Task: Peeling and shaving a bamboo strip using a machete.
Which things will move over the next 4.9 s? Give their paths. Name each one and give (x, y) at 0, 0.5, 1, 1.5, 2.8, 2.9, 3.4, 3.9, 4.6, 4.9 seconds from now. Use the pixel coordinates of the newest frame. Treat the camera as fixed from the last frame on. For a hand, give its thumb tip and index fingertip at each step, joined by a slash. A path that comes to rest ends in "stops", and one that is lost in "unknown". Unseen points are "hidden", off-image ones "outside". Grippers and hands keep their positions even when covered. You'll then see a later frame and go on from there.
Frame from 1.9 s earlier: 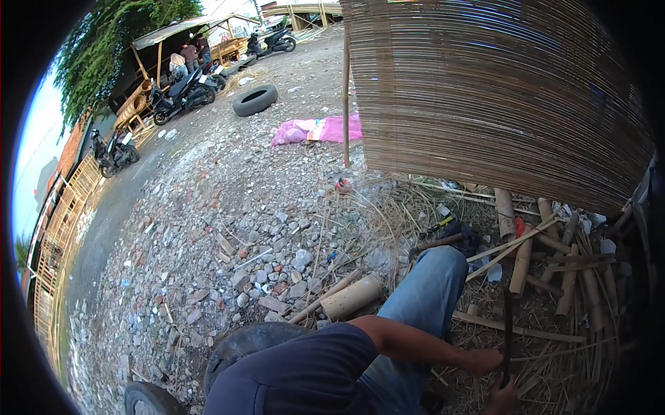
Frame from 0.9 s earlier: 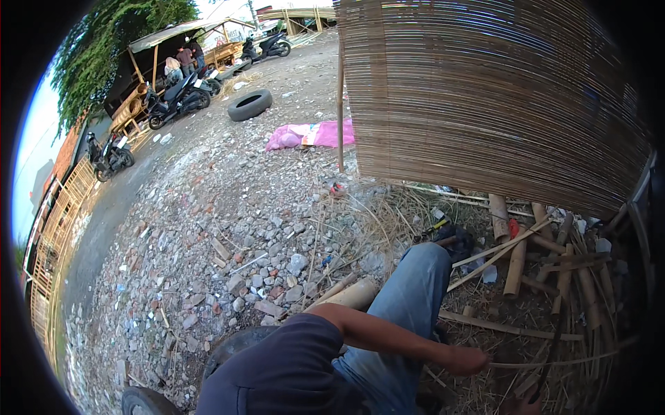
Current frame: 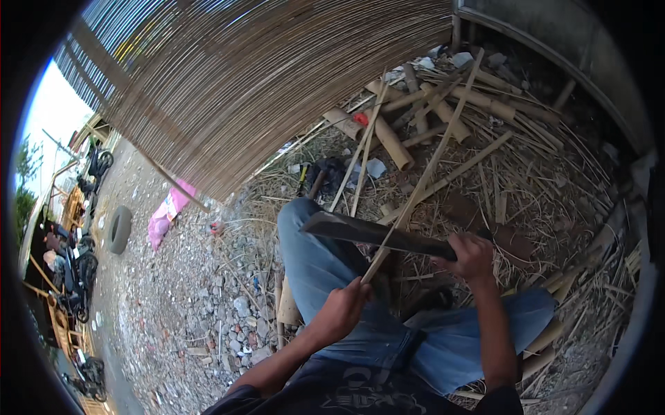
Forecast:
black-handled machete: (393, 239) (403, 244) (430, 210) (472, 183) (451, 195) (443, 202) (400, 209) (444, 195) (393, 247) (463, 206)
long bamboo strip: (428, 174) (398, 210) (414, 194) (435, 204) (427, 222) (416, 223) (406, 216) (421, 224) (421, 230) (418, 236)
left hand: (365, 288)/(366, 294) (345, 306)/(347, 313) (357, 299)/(358, 305) (371, 301)/(367, 303) (330, 323)/(329, 331) (328, 325)/(327, 332) (329, 317)/(328, 326) (318, 327)/(315, 333) (317, 327)/(317, 328) (306, 333)/(304, 337)
right hand: (434, 255)/(456, 239) (450, 257)/(460, 239) (466, 239)/(474, 217) (489, 220)/(500, 211) (460, 233)/(479, 229) (461, 227)/(479, 227) (427, 243)/(440, 247) (460, 225)/(479, 222) (427, 259)/(446, 244) (486, 226)/(501, 225)

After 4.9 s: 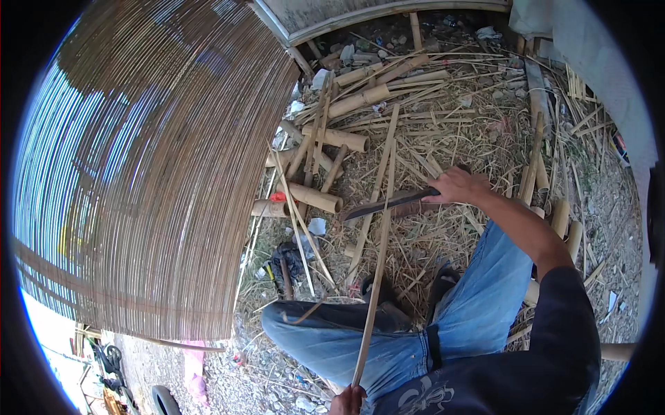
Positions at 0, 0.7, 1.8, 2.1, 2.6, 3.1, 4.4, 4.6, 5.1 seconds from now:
black-handled machete: (395, 201) (364, 263) (480, 133) (475, 130) (389, 184) (447, 152) (455, 90) (444, 85) (359, 248)
long bamboo strip: (381, 254) (366, 248) (342, 226) (366, 211) (365, 204) (327, 193) (440, 170) (439, 158) (386, 152)
left hand: (358, 390)/(360, 393) (350, 372)/(358, 380) (348, 312)/(356, 319) (379, 276)/(391, 282) (383, 280)/(395, 289) (365, 272)/(377, 281) (423, 283)/(435, 290) (412, 265)/(424, 274) (382, 260)/(390, 282)
right hand: (425, 199)/(438, 185) (401, 254)/(410, 234) (471, 127)/(469, 139) (475, 133)/(474, 149) (428, 198)/(439, 193) (453, 168)/(468, 179) (439, 147)/(451, 143) (441, 147)/(454, 142) (407, 249)/(419, 220)

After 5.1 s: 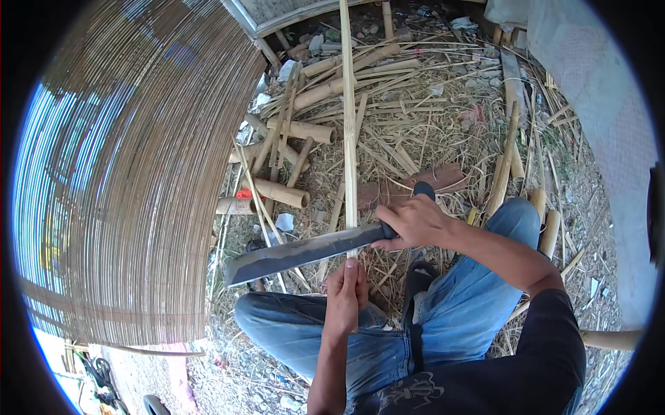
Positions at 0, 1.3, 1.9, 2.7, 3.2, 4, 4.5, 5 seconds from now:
black-handled machete: (324, 247) (317, 228) (313, 263) (330, 222) (334, 186) (337, 187) (340, 189) (319, 220)
long bamboo strip: (350, 145) (340, 164) (345, 159) (332, 189) (337, 187) (324, 177) (340, 194) (333, 193)
left hand: (349, 259)/(359, 281) (345, 298)/(354, 320) (348, 294)/(358, 313) (338, 318)/(349, 335) (343, 314)/(354, 333) (339, 320)/(351, 337) (331, 341)/(341, 357) (333, 339)/(342, 352)
right hand: (375, 246)/(386, 215) (374, 230)/(392, 207) (368, 245)/(384, 226) (378, 232)/(397, 213) (381, 202)/(399, 186) (390, 189)/(404, 168) (386, 196)/(401, 176) (370, 220)/(387, 196)

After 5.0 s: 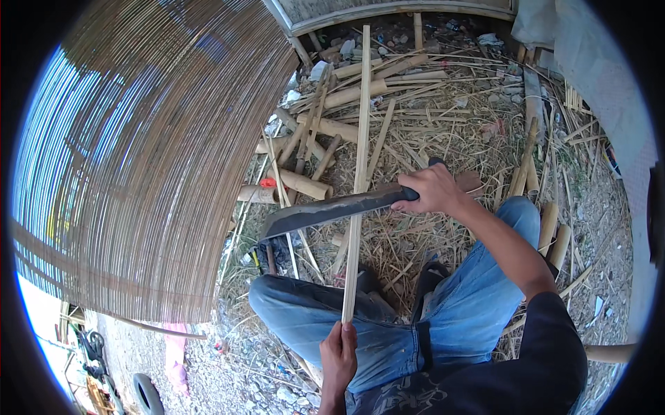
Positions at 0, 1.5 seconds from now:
black-handled machete: (345, 206) (295, 256)
long bamboo strip: (361, 182) (309, 239)
left hand: (346, 322)/(353, 339) (334, 361)/(341, 364)
right hand: (393, 211)/(410, 190) (345, 268)/(359, 250)

